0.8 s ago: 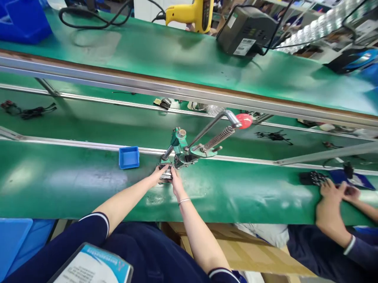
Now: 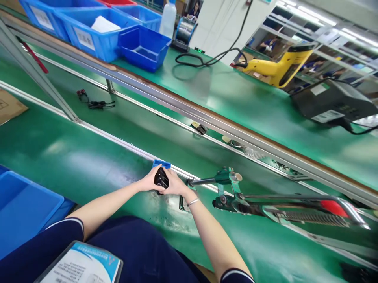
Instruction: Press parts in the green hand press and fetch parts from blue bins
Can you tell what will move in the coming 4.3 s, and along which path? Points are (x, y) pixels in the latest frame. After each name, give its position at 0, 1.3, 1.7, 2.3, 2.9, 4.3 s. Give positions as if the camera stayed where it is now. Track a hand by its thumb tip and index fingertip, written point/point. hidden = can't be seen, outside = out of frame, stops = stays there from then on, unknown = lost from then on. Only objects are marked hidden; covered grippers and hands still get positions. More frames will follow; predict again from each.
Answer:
small blue plastic bin: (162, 165) hidden hidden hidden (117, 178) (117, 178)
bunch of black parts: (161, 178) hidden hidden hidden (116, 176) (116, 176)
right hand: (160, 194)/(162, 167) (149, 184)/(159, 175) (219, 201)/(224, 198) (190, 198)/(185, 191) (191, 196)/(180, 191) (178, 218)/(174, 214)

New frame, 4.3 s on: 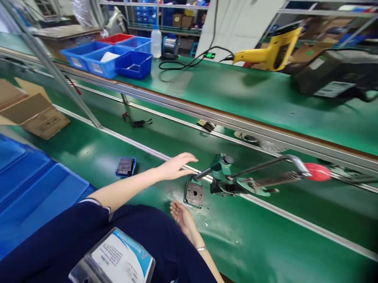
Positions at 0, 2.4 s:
small blue plastic bin: (126, 167) (79, 44)
bunch of black parts: (125, 165) (83, 36)
left hand: (190, 174)/(194, 161) (56, 60)/(66, 59)
right hand: (176, 204)/(173, 202) (94, 37)/(95, 44)

